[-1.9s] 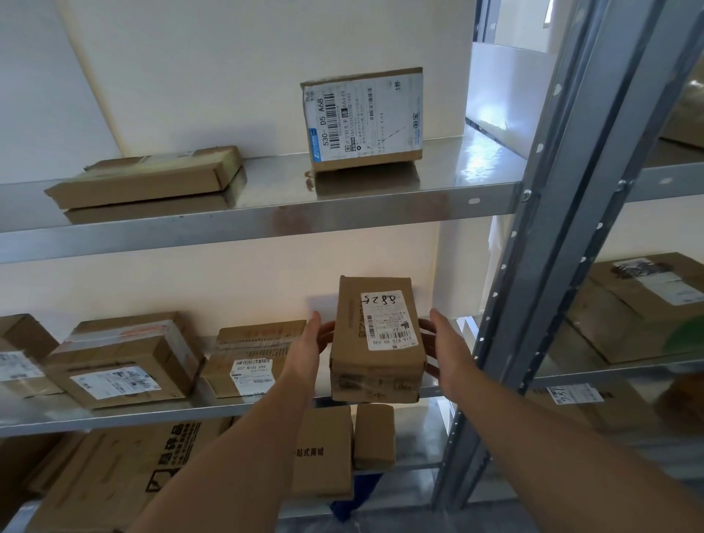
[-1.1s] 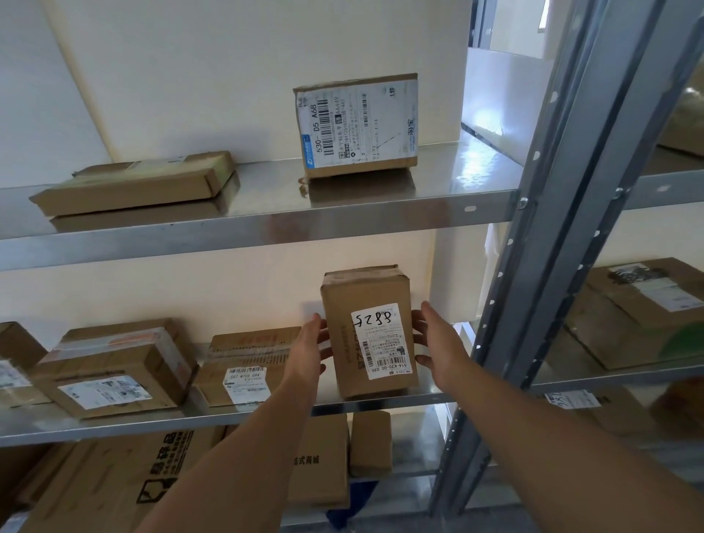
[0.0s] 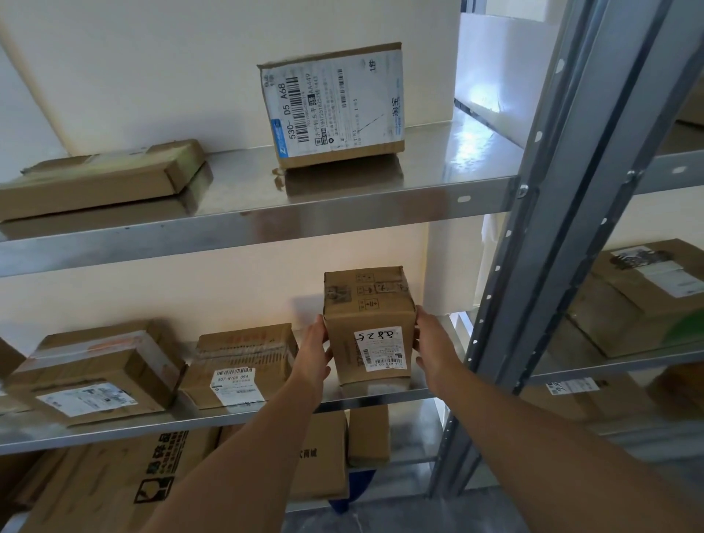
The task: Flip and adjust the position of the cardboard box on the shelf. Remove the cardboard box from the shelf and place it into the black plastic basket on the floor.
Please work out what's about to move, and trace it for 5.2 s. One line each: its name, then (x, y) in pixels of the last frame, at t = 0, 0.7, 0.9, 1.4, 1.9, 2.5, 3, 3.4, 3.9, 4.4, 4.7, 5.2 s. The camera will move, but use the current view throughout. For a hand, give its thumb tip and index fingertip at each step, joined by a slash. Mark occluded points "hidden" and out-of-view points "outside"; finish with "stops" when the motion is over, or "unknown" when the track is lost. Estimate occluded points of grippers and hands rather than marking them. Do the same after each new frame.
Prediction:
left hand: (318, 316)/(333, 320) (320, 353)/(316, 347) (322, 381)/(321, 369) (199, 486)/(210, 479) outside outside outside outside outside outside outside outside
right hand: (418, 310)/(399, 321) (433, 344)/(418, 359) (403, 376)/(394, 388) (252, 474)/(263, 454) outside outside outside outside outside outside outside outside

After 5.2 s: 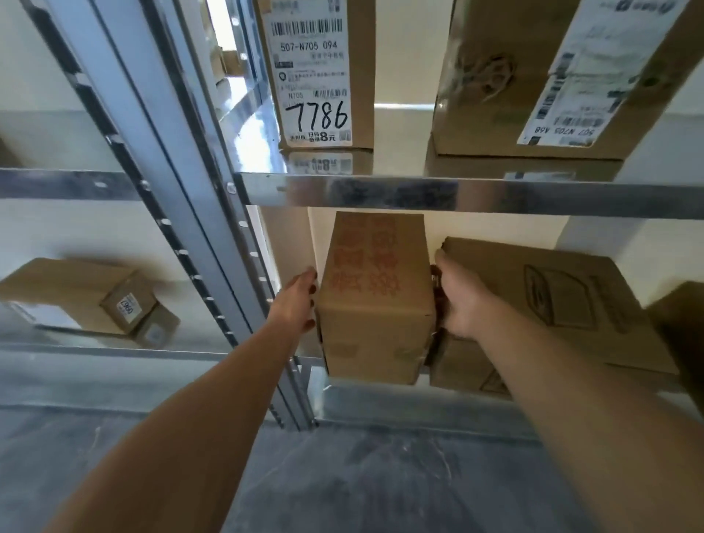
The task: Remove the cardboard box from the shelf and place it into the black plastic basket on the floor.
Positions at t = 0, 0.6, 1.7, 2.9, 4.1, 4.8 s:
cardboard box with red characters and 7786 label: (376, 297) (372, 311) (364, 309) (367, 310) (370, 287) (364, 303)
left hand: (309, 265)/(319, 275) (306, 279)/(333, 287) (293, 280)/(328, 290) (287, 292)/(314, 291) (287, 287)/(321, 283) (293, 290)/(325, 286)
right hand: (430, 247)/(412, 267) (443, 260)/(414, 285) (451, 263)/(419, 281) (449, 269)/(416, 286) (445, 270)/(413, 283) (434, 273)/(408, 288)

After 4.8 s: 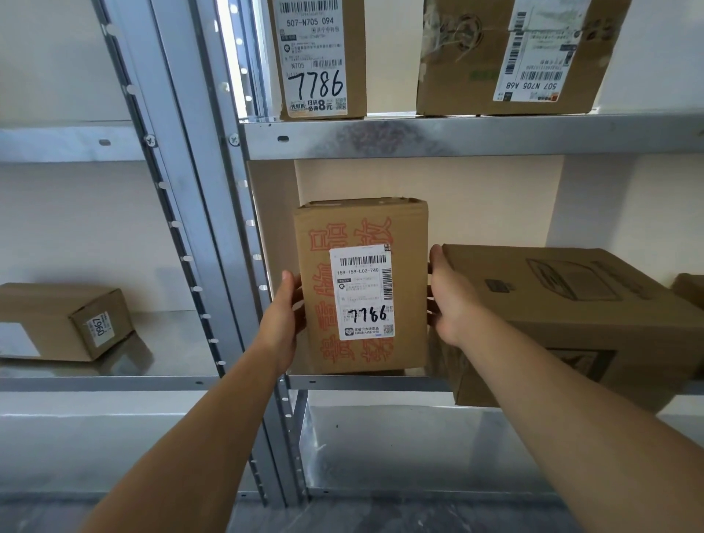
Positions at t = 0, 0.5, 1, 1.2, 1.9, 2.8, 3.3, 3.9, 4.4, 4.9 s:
cardboard box with red characters and 7786 label: (364, 286) (357, 289) (351, 302) (352, 303) (355, 298) stops
large cardboard box with black container drawing: (567, 324) (567, 324) (567, 324) (567, 324) (567, 324) (533, 329) (536, 328) (540, 312) (544, 288) (527, 299)
left hand: (289, 274)/(321, 276) (288, 286)/(319, 287) (290, 302)/(323, 310) (289, 304)/(322, 311) (360, 337)/(376, 344) (482, 272)/(486, 290) (485, 261)/(492, 288) (500, 277)/(498, 297) (484, 284)/(500, 293) (470, 283)/(467, 292)
right hand: (433, 246)/(409, 268) (424, 269)/(401, 282) (422, 293)/(398, 303) (422, 292)/(397, 303) (460, 305)/(444, 304) (684, 265)/(660, 282) (689, 264)/(679, 290) outside/(699, 296) outside/(701, 276) outside

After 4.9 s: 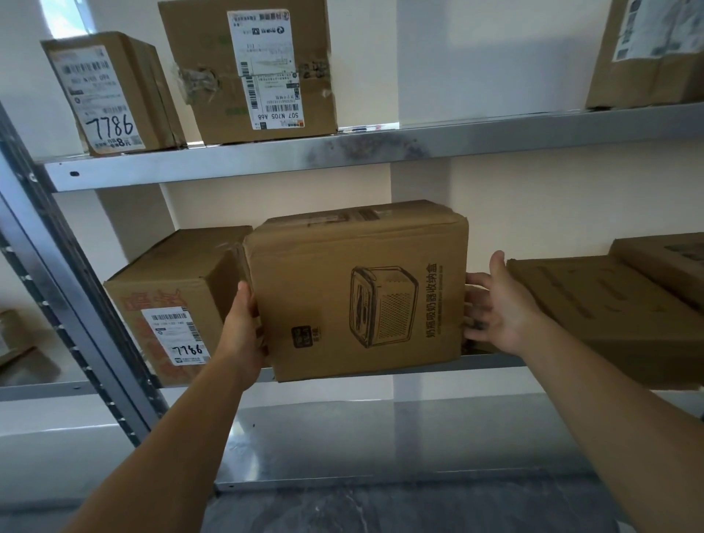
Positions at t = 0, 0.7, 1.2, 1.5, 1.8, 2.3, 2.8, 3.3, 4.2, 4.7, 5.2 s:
large cardboard box with black container drawing: (357, 291) (361, 284) (358, 283) (364, 276) (364, 273) (366, 291) (369, 309) (363, 302) (370, 300) (375, 324) (388, 323)
left hand: (247, 281)/(273, 288) (250, 280)/(263, 287) (252, 293)/(265, 296) (256, 294)/(274, 291) (252, 285)/(280, 287) (257, 289)/(287, 292) (243, 293)/(280, 301) (240, 297)/(273, 297) (242, 292)/(277, 302) (263, 296)/(295, 305) (208, 221)/(257, 252)
right hand: (496, 249)/(459, 276) (487, 262)/(463, 285) (477, 259)/(450, 282) (484, 257)/(461, 276) (477, 254)/(457, 266) (477, 279)/(464, 291) (480, 272)/(458, 287) (475, 270)/(452, 287) (476, 272)/(450, 289) (478, 269)/(460, 289) (538, 204)/(535, 212)

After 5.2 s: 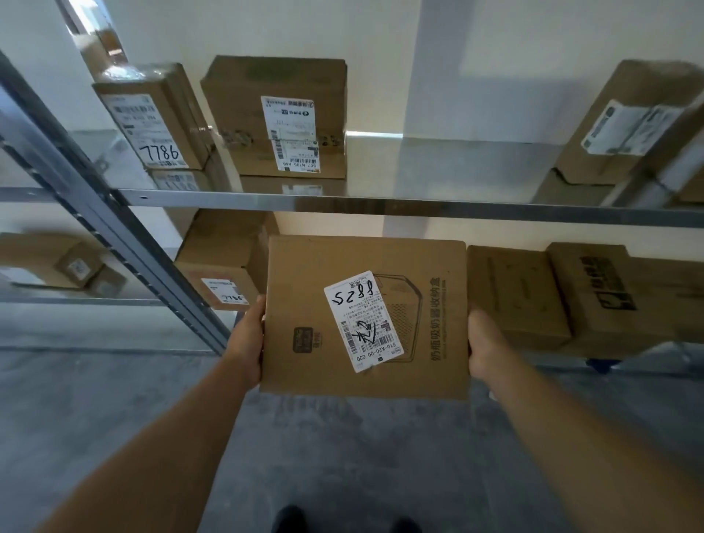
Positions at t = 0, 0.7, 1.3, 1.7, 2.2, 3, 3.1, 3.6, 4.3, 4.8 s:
large cardboard box with black container drawing: (365, 316) (326, 339) (233, 414) outside outside outside outside outside outside outside
left hand: (266, 294)/(293, 306) (155, 344)/(208, 355) outside/(96, 519) outside unknown
right hand: (453, 301)/(442, 317) (459, 294)/(439, 319) (340, 305)/(327, 335) (281, 421)/(285, 447) outside outside outside outside outside outside

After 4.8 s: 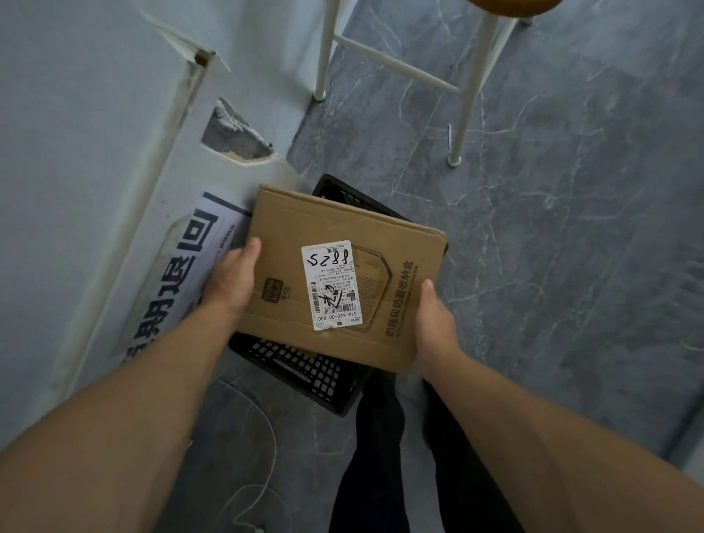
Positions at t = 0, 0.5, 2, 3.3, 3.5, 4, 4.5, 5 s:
large cardboard box with black container drawing: (340, 278) (342, 299) (324, 319) (312, 310) (312, 310) (312, 310) hidden hidden
left hand: (254, 233)/(260, 246) (246, 335)/(268, 333) (266, 369)/(272, 369) (469, 368)/(420, 306) (703, 471)/(594, 375) outside unknown
right hand: (429, 276)/(411, 289) (415, 235)/(408, 249) (322, 266)/(340, 261) (561, 417)/(558, 372) outside outside unknown

